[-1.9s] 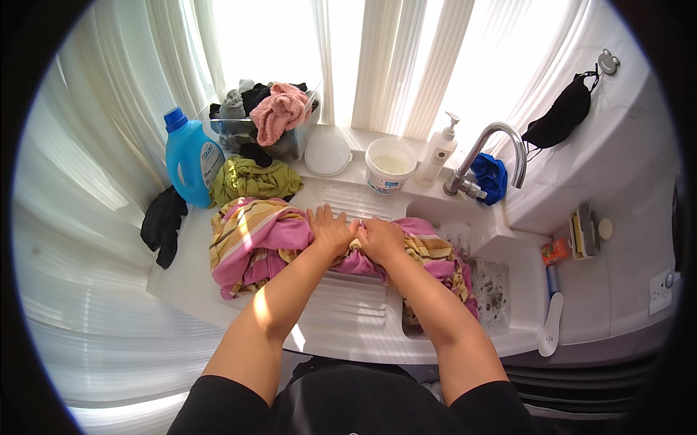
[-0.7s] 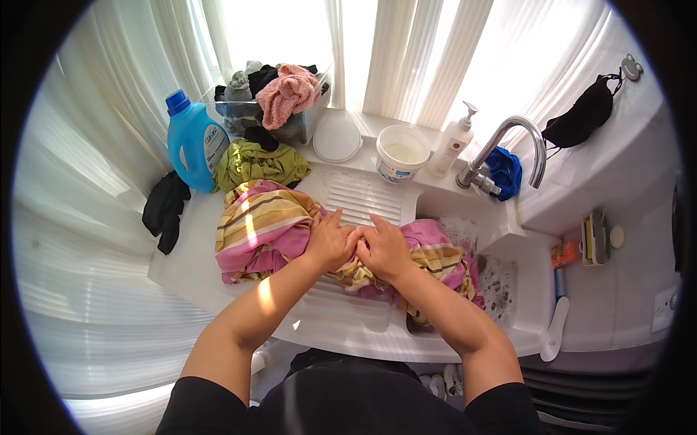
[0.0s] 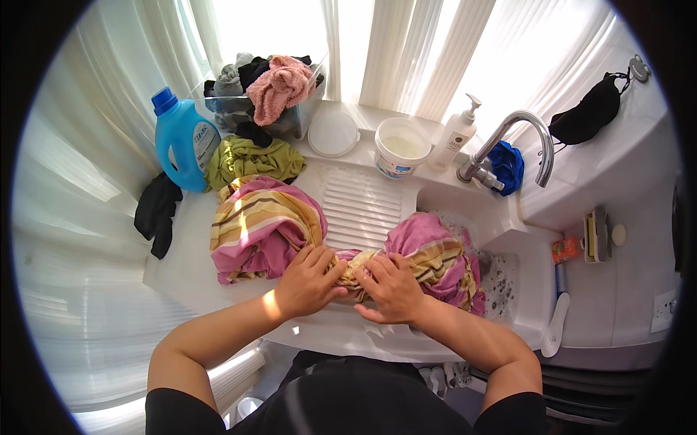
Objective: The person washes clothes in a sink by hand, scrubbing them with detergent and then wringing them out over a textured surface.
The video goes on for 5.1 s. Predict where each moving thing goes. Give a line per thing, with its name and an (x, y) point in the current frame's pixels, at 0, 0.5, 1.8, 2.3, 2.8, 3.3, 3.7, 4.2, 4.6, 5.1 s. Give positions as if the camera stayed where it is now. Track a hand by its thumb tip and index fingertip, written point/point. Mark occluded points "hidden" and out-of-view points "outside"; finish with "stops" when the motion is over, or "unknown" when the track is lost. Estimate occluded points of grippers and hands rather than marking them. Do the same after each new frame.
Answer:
pink and yellow striped cloth: (348, 270) (349, 250) (341, 282) (342, 261) (345, 236) (376, 240) (384, 228) (356, 255) (334, 260) (331, 270)
left hand: (346, 284)/(345, 260) (347, 246)/(338, 230) (337, 291)/(323, 288) (349, 271)/(336, 247) (338, 226)/(332, 231) (375, 267)/(382, 222) (333, 249)/(337, 205) (309, 264)/(316, 221) (299, 232)/(284, 233) (367, 228)/(351, 207)
right hand: (358, 300)/(358, 269) (353, 263)/(358, 243) (344, 290)/(355, 286) (336, 291)/(349, 262) (341, 254)/(345, 227) (422, 279)/(434, 254) (445, 231)/(454, 210) (399, 299)/(411, 275) (376, 280)/(393, 238) (374, 242)/(379, 212)

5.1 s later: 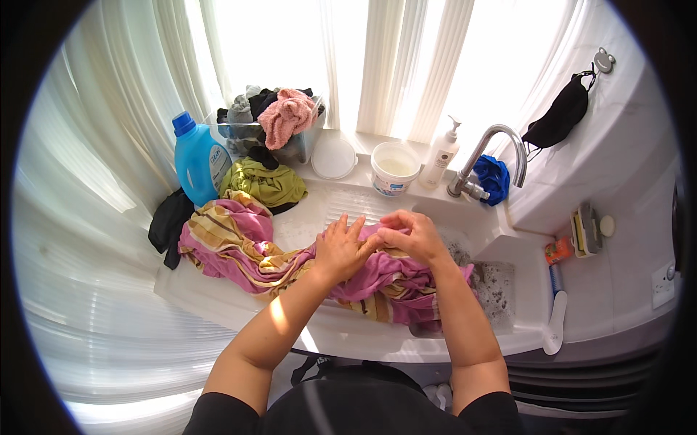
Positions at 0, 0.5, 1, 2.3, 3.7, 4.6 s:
pink and yellow striped cloth: (338, 277) (340, 269) (356, 257) (358, 254) (350, 270) (335, 256)
left hand: (369, 240)/(354, 222) (368, 263)/(358, 258) (365, 275)/(360, 244) (349, 231)/(332, 211) (343, 299)/(362, 284) (343, 228)/(339, 211)
right hand: (376, 249)/(379, 225) (361, 285)/(375, 263) (394, 286)/(408, 250) (398, 271)/(419, 247) (406, 254)/(411, 238) (375, 231)/(388, 211)

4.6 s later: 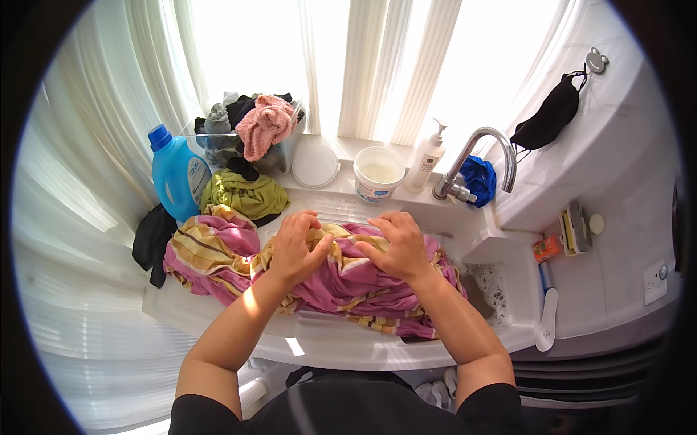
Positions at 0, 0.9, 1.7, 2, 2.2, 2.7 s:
pink and yellow striped cloth: (321, 270) (321, 278) (322, 265) (321, 288) (321, 280) (314, 293)
left hand: (328, 241)/(322, 223) (350, 318)/(346, 279) (340, 220)/(324, 222) (351, 324)/(342, 282) (349, 265)/(335, 266) (343, 327)/(338, 317)
right hand: (361, 243)/(373, 220) (359, 326)/(360, 280) (360, 221)/(362, 216) (355, 331)/(355, 278) (345, 278)/(354, 254) (357, 317)/(364, 301)

